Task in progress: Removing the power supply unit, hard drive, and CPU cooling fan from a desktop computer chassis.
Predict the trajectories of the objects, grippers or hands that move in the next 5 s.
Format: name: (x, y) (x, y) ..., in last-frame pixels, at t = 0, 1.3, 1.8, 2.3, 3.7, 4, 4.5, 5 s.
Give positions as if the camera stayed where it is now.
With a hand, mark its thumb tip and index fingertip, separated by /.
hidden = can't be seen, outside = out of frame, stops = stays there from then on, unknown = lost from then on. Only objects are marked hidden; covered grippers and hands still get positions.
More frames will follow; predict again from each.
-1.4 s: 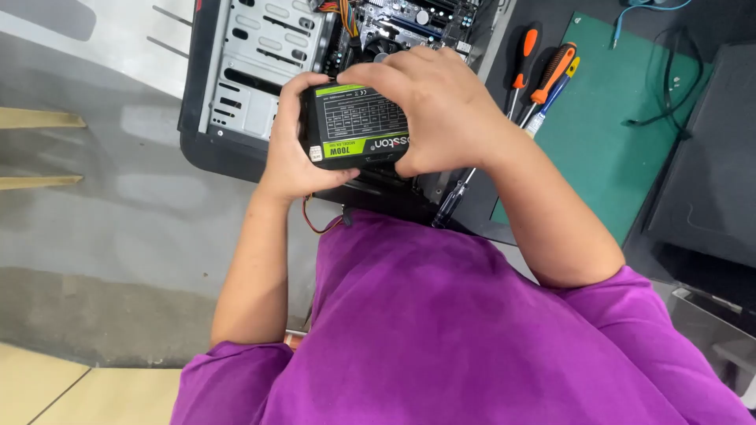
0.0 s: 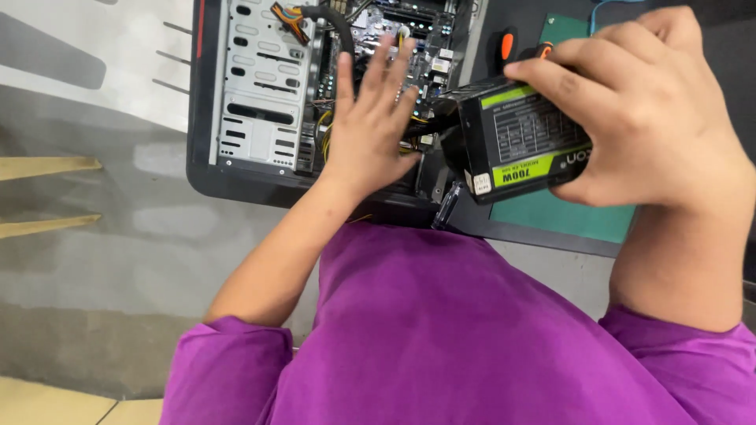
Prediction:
black power supply unit with cables: (529, 136) outside (619, 168) (630, 174) (622, 172) (640, 164) (662, 145) (679, 125)
black SATA cable: (658, 74) (658, 74) (658, 74) (658, 74) (592, 51) (591, 60) stops
left hand: (418, 159)/(414, 91) (635, 177)/(637, 179) (566, 190)/(549, 182) (551, 199)/(541, 193) (549, 200)/(543, 196) (553, 201)/(538, 196) (597, 219)/(582, 211) (647, 216)/(629, 210)
right hand: (553, 147)/(517, 64) outside (671, 194)/(656, 130) (678, 143)/(669, 106) (636, 71)/(661, 50) (646, 185)/(710, 123) (684, 199)/(687, 127) (725, 175)/(693, 127)

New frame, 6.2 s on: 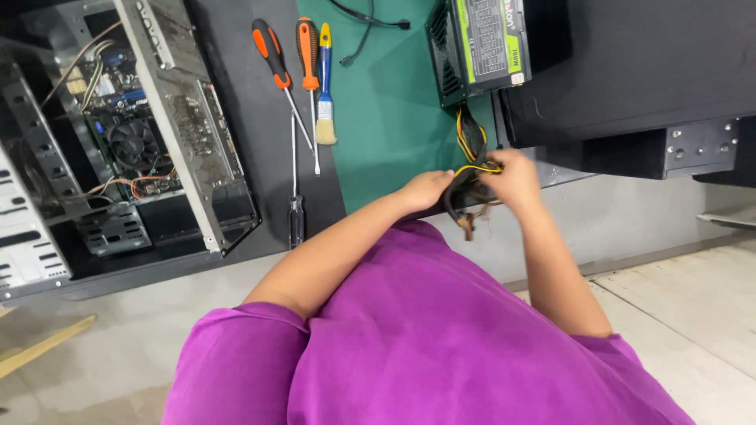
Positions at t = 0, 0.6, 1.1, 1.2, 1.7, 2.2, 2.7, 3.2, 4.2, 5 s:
open desktop computer case: (94, 142) (94, 142) (103, 156) (94, 166) (115, 163) (126, 161) (108, 161) (68, 171) stops
screwdriver with dark translucent handle: (295, 192) (295, 192) (295, 192) (295, 192) (295, 192) (286, 178) (274, 158) (256, 128) (150, 51) (144, 54)
left hand: (454, 170)/(453, 177) (201, 214)/(145, 208) (150, 262)/(100, 283) (121, 278)/(58, 287) outside outside outside outside (132, 130)/(157, 114) (129, 132)/(149, 115)
right hand: (480, 176)/(484, 159) (441, 149)/(449, 131) (189, 63)/(187, 26) (165, 19)/outside (224, 185)/(243, 156) (236, 180)/(251, 155) (324, 211)/(332, 212) (285, 165)/(285, 139) (166, 9)/outside (148, 9)/outside

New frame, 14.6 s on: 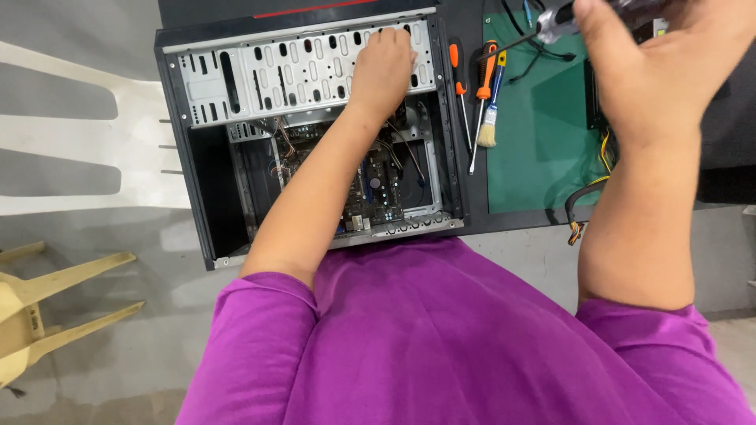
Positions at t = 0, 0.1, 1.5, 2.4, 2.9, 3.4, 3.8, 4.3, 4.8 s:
screwdriver with dark translucent handle: (549, 26) (545, 47) hidden (460, 134) stops
silver hard drive: hidden hidden hidden hidden hidden hidden (405, 113) (398, 133) (401, 150)
small silver screw: hidden hidden (485, 117) hidden hidden (578, 28) stops
left hand: (413, 55)/(400, 53) (406, 45)/(399, 57) (492, 113)/(488, 112) (439, 136)/(442, 134) (419, 110)/(379, 115) (416, 103)/(407, 100) (424, 120)/(411, 121) (411, 157)/(402, 135) (403, 196)/(405, 169)
right hand: (572, 5)/outside (551, 42)/(595, 21) (494, 118)/(478, 122) (570, 27)/(578, 34) (576, 18)/(575, 24) (519, 105)/(520, 103) (506, 144)/(505, 141) (493, 153)/(493, 150) (500, 156)/(498, 150)

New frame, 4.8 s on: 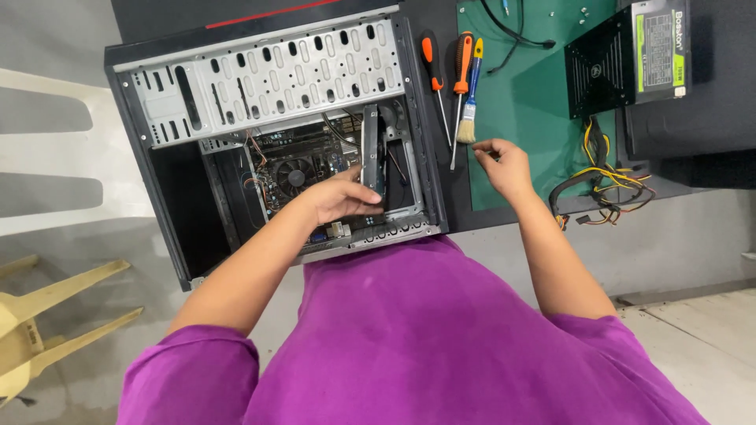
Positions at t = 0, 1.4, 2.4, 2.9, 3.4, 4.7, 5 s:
silver hard drive: (372, 153) (541, 108) (536, 107) (535, 102) (539, 66) (531, 72) (531, 72)
black SATA cable: (517, 35) (517, 35) (517, 35) (517, 35) (517, 35) outside (512, 19)
left hand: (376, 201)/(379, 172) (441, 199)/(435, 147) (418, 205)/(413, 165) (414, 209)/(407, 171) (406, 212)/(401, 175) (395, 196)/(397, 173) (397, 197)/(398, 173)
right hand: (477, 152)/(475, 146) (555, 117)/(552, 89) (536, 112)/(554, 90) (503, 118)/(567, 87) (512, 90)/(559, 53) (545, 15)/(552, 11) (543, 46)/(562, 38)

